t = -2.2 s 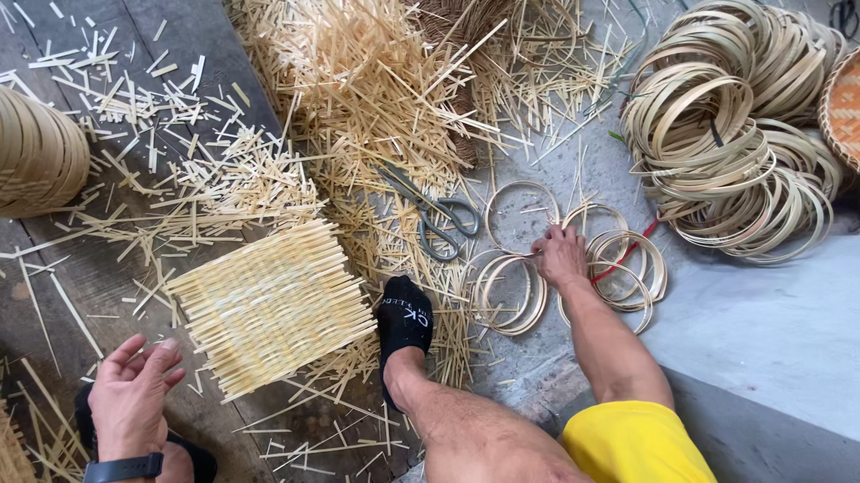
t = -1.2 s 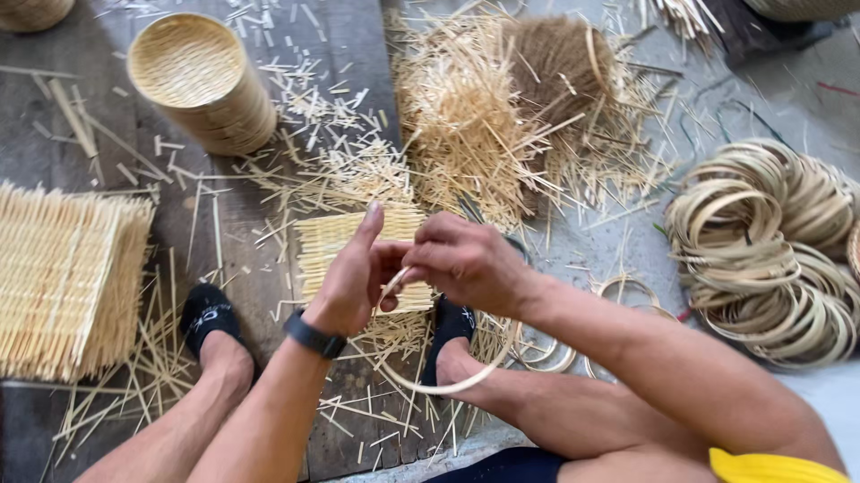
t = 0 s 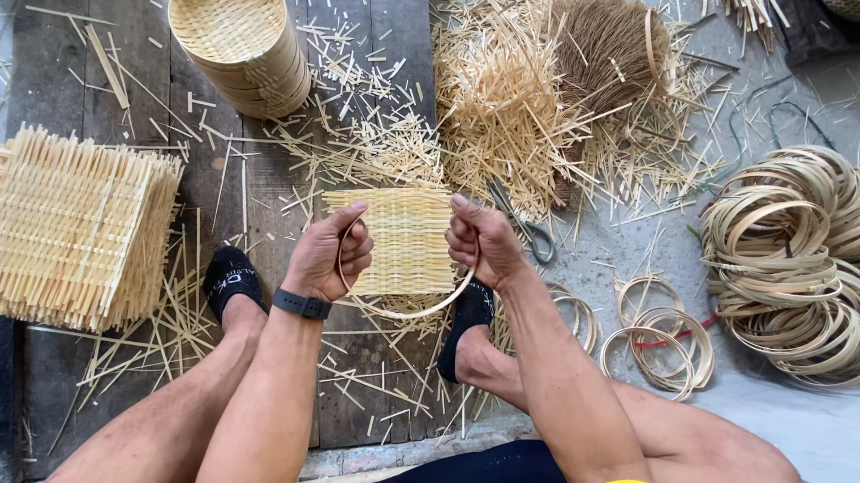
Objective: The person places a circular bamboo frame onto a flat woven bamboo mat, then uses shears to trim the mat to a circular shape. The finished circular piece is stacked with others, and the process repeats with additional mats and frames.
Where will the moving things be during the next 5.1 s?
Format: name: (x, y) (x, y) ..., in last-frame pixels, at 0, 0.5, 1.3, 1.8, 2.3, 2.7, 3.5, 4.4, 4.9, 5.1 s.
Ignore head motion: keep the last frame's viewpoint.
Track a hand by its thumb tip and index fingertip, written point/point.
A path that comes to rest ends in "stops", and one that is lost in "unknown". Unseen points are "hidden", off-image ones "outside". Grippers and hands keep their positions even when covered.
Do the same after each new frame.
thin bamboo ring: (407, 262) (389, 243) (392, 242) (392, 247) (408, 249) (406, 253) (401, 252) (389, 243) (394, 231) (392, 242)
metal shears: (520, 224) (520, 224) (520, 224) (520, 224) (520, 224) (520, 224) (520, 224) (511, 233) (515, 246) (505, 259)
left hand: (356, 202)/(349, 230) (345, 237)/(340, 231) (349, 244)/(341, 237) (350, 252)/(344, 246) (397, 209)/(398, 198) (395, 211)/(395, 204) (392, 205)/(394, 207) (379, 286)/(387, 275) (421, 257)/(401, 206) (410, 271)/(411, 217)
right hand: (461, 200)/(466, 231) (432, 234)/(436, 229) (433, 235)/(436, 230) (432, 239)/(438, 234) (394, 296)/(386, 228) (384, 291)/(378, 239) (405, 203)/(415, 221) (527, 257)/(536, 255) (522, 275)/(525, 264) (491, 279)/(501, 279)

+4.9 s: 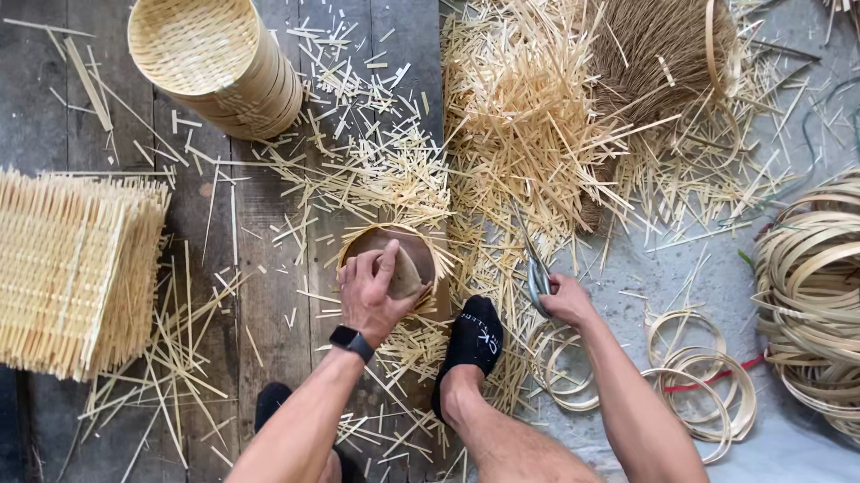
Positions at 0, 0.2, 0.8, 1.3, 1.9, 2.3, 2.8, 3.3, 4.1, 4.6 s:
thin bamboo ring: (387, 267) (387, 275) (394, 272) (404, 274) (408, 277) (411, 274) (410, 286) stops
woven bamboo mat: (387, 267) (387, 275) (394, 271) (404, 271) (409, 273) (411, 273) (409, 283) (409, 282) (408, 282) hidden
round wooden mold with block handle: (392, 267) (393, 277) (398, 275) (410, 277) (412, 279) (415, 277) (415, 286) stops
metal shears: (533, 266) (517, 288) (487, 288) (485, 274) (485, 268) (491, 261) (478, 272) (476, 269) (479, 271) (466, 264)
left hand: (419, 293)/(394, 242) (408, 305)/(408, 249) (418, 298)/(375, 246) (421, 307)/(397, 245) (425, 315)/(417, 247) (424, 306)/(400, 247) (409, 320)/(404, 253) (402, 322)/(416, 258) (416, 323)/(408, 252) (427, 309)/(389, 251)
right hand: (538, 301)/(543, 286) (498, 314)/(510, 312) (478, 312)/(503, 307) (502, 287)/(515, 280) (510, 272)/(516, 269) (503, 285)/(526, 260) (501, 283)/(506, 275) (496, 290)/(511, 269) (500, 284)/(511, 271) (483, 282)/(499, 261)

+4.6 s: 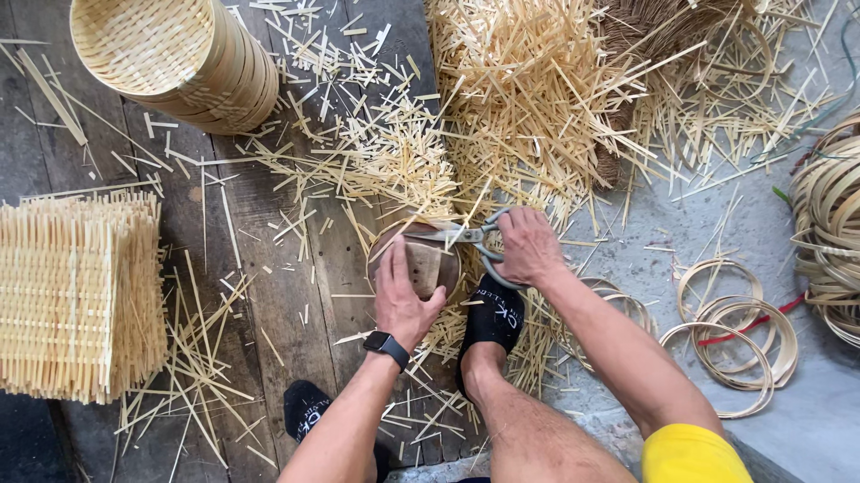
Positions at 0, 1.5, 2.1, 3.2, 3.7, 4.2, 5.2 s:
thin bamboo ring: (414, 263) (422, 271) (418, 273) (399, 251) (407, 248) (359, 251) (110, 23)
woven bamboo mat: hidden hidden hidden hidden (403, 246) (359, 251) (110, 23)
round wooden mold with block handle: (419, 264) (420, 280) (418, 276) (411, 252) (431, 250) (465, 273) (460, 278)
metal shears: (476, 236) (538, 205) stops
left hand: (440, 288)/(392, 234) (413, 232)/(406, 227) (372, 256)/(365, 255) (378, 279)/(376, 259) (385, 242)/(388, 225) (408, 282)/(381, 248) (147, 96)/(156, 81)
right hand: (496, 251)/(510, 228) (469, 264)/(474, 251) (456, 274)/(467, 274) (451, 266)/(458, 254) (428, 281)/(449, 239) (474, 291)/(467, 288) (470, 297)/(465, 292)

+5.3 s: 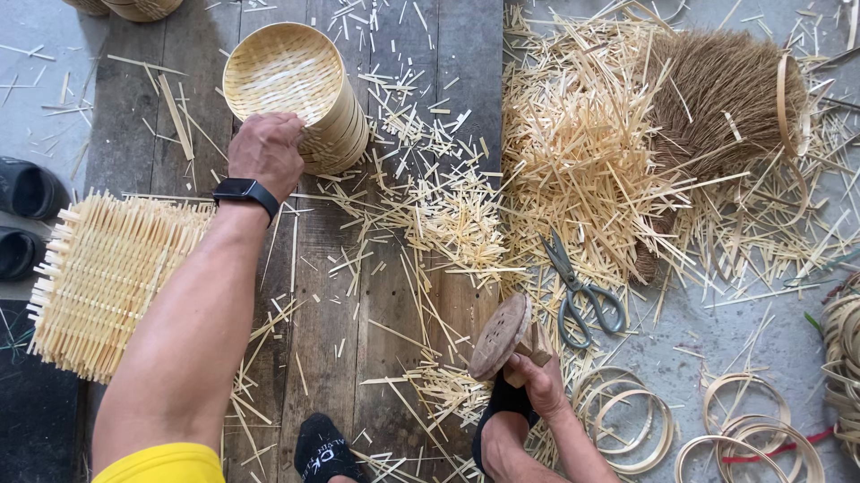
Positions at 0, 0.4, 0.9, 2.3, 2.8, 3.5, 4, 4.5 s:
round wooden mold with block handle: (503, 338) (502, 338) (496, 332) (436, 305) hidden hidden hidden hidden
woven bamboo mat: (114, 279) (114, 279) (114, 279) (86, 260) (448, 305) (450, 300) (456, 292) (456, 292)
thin bamboo ring: hidden hidden (630, 415) (630, 415) (630, 415) (630, 415) (639, 410) (743, 355)
left hand: (288, 133)/(302, 123) (281, 134)/(301, 121) (367, 191)/(346, 153) (107, 281)/(105, 287) (443, 375)/(445, 336) (404, 304)/(380, 283) (344, 282)/(321, 266) (450, 298)/(438, 279)
right hand: (513, 356)/(508, 351) (511, 355)/(505, 348) (512, 346)/(497, 342) (498, 317)/(483, 318) (488, 314)/(492, 302) (579, 327)/(587, 319) (617, 450)/(628, 443) (706, 384)/(707, 368)

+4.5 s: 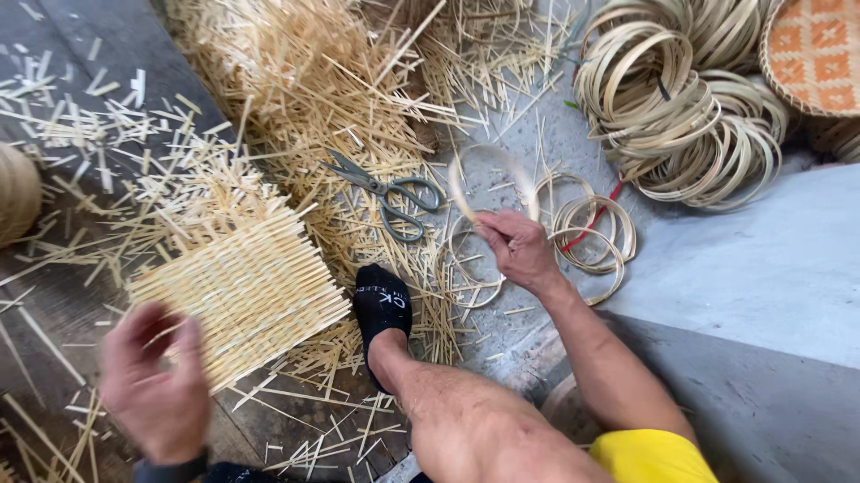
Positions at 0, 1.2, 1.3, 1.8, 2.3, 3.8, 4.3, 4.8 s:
woven bamboo mat: (242, 295) (242, 295) (242, 295) (242, 295) (242, 295) (242, 295) (234, 280) (249, 265)
thin bamboo ring: (493, 190) (194, 337) (221, 349) (221, 337) (212, 305) (263, 276) (254, 279) (265, 268)
left hand: (193, 314)/(163, 306) (14, 365)/(74, 345) (59, 345)/(99, 348) (84, 345)/(103, 381) (111, 338)/(120, 339) (213, 311)/(202, 305) (194, 250)/(189, 242) (219, 232)/(220, 224)
right hand: (479, 232)/(474, 218) (234, 241)/(223, 279) (237, 256)/(238, 292) (251, 242)/(271, 287) (260, 268)/(259, 257) (299, 249)/(302, 238) (264, 327)/(221, 250) (265, 326)/(235, 271)

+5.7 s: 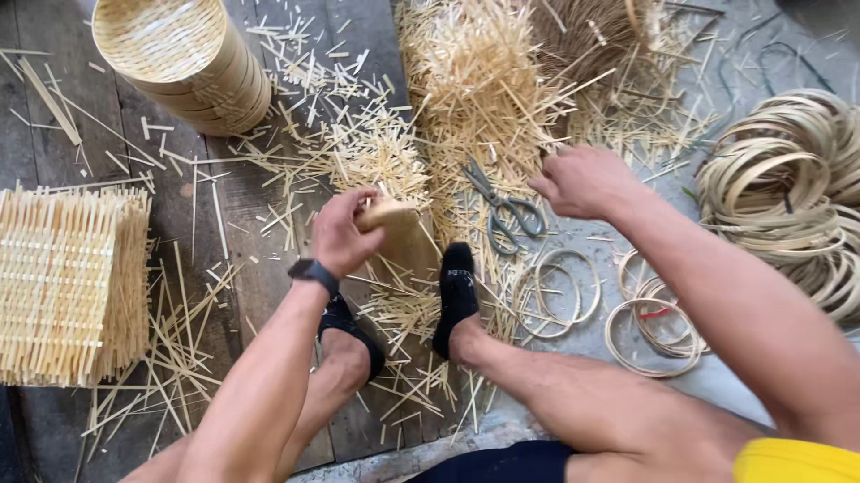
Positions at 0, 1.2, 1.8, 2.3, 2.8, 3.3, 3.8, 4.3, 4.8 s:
round wooden mold with block handle: (392, 223) (391, 245) (397, 248) (403, 252) (396, 247) stops
metal shears: (499, 207) (461, 284) (452, 243) (462, 238) (466, 231) (455, 228) (454, 229) (445, 229) (444, 227)
woven bamboo mat: (390, 212) (382, 239) (390, 242) stops
thin bamboo ring: (390, 213) (384, 244) (392, 247) stops
left hand: (374, 231)/(369, 199) (407, 268)/(371, 218) (411, 273)/(388, 221) (399, 285)/(409, 230) (418, 276)/(381, 217) (406, 282)/(398, 219) (413, 271)/(381, 218) (400, 282)/(402, 221) (415, 271)/(409, 228)
right hand: (533, 182)/(555, 183) (434, 276)/(445, 288) (466, 261)/(484, 247) (486, 240)/(491, 237) (486, 236)/(496, 227) (475, 240)/(488, 224) (476, 245)/(483, 221) (469, 238)/(480, 225) (466, 238)/(475, 227)

